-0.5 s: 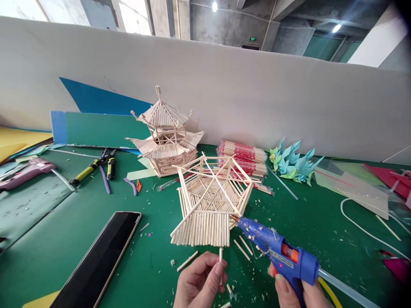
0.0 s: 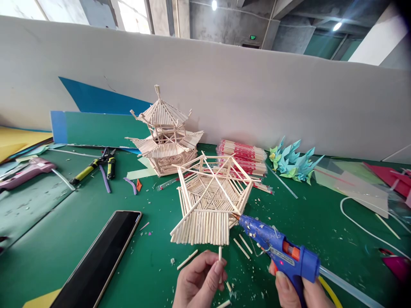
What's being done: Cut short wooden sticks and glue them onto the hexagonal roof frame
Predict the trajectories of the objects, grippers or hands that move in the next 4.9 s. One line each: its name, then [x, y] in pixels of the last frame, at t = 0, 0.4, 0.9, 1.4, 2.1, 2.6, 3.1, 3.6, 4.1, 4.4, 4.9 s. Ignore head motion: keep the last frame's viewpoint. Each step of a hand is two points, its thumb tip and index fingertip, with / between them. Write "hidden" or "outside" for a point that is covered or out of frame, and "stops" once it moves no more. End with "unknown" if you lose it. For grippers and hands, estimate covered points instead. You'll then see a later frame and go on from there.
short wooden stick: hidden hidden [233, 277] [243, 278] [234, 231] [232, 229] stops

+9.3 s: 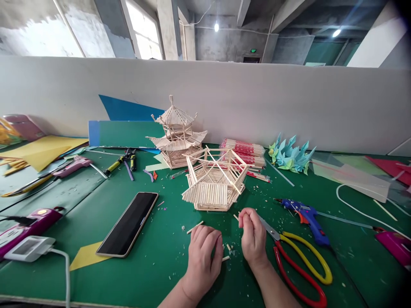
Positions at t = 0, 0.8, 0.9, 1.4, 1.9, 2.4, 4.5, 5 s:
left hand: [217, 241]/[224, 241] [212, 243]/[222, 242] [212, 243]/[221, 242] [212, 243]/[219, 245] [199, 240]/[202, 235] [241, 237]/[240, 236] [227, 251]/[233, 258] [192, 224]/[192, 235]
right hand: [246, 215]/[240, 222] [249, 218]/[246, 228] [250, 218]/[248, 222] [251, 215]/[253, 208] [272, 213]/[258, 196] [290, 229]/[249, 199] unknown

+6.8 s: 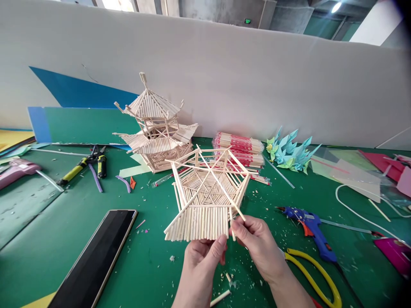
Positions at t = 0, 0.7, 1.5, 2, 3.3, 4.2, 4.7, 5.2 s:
short wooden stick: [232, 224] [230, 224] [234, 248] [208, 254] [202, 248] hidden hidden hidden
short wooden stick: [241, 240] [241, 240] [241, 240] [241, 240] [241, 240] [234, 227] [231, 223] [230, 223]
left hand: [232, 237]/[230, 257] [223, 235]/[227, 250] [237, 261]/[236, 276] [203, 262]/[203, 277] [202, 258]/[198, 272] [232, 236]/[234, 244] [229, 238]/[231, 250] [233, 240]/[233, 247]
right hand: [231, 221]/[234, 239] [229, 222]/[236, 239] [233, 250]/[233, 267] [254, 242]/[249, 241] [248, 241]/[240, 246] [235, 223]/[236, 235] [230, 219]/[230, 234] [229, 220]/[230, 236]

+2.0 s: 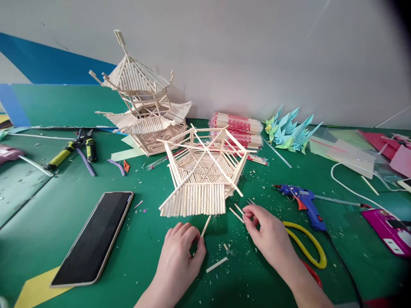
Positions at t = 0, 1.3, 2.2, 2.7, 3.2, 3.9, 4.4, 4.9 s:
short wooden stick: [236, 215] [237, 215] [230, 202] [226, 199] [225, 199] [235, 220] [241, 246] [227, 240]
left hand: [200, 235]/[200, 248] [199, 232]/[195, 244] [227, 210]/[229, 218] [224, 213]/[227, 223] [228, 214]/[229, 220] [236, 230]/[237, 242] [245, 252]/[244, 260] [233, 238]/[233, 250]
right hand: [249, 217]/[245, 216] [244, 216]/[236, 221] [230, 198]/[232, 210] [225, 195]/[226, 209] [224, 196]/[225, 210] [237, 226]/[231, 230] [268, 240]/[264, 235] [313, 222]/[316, 216]

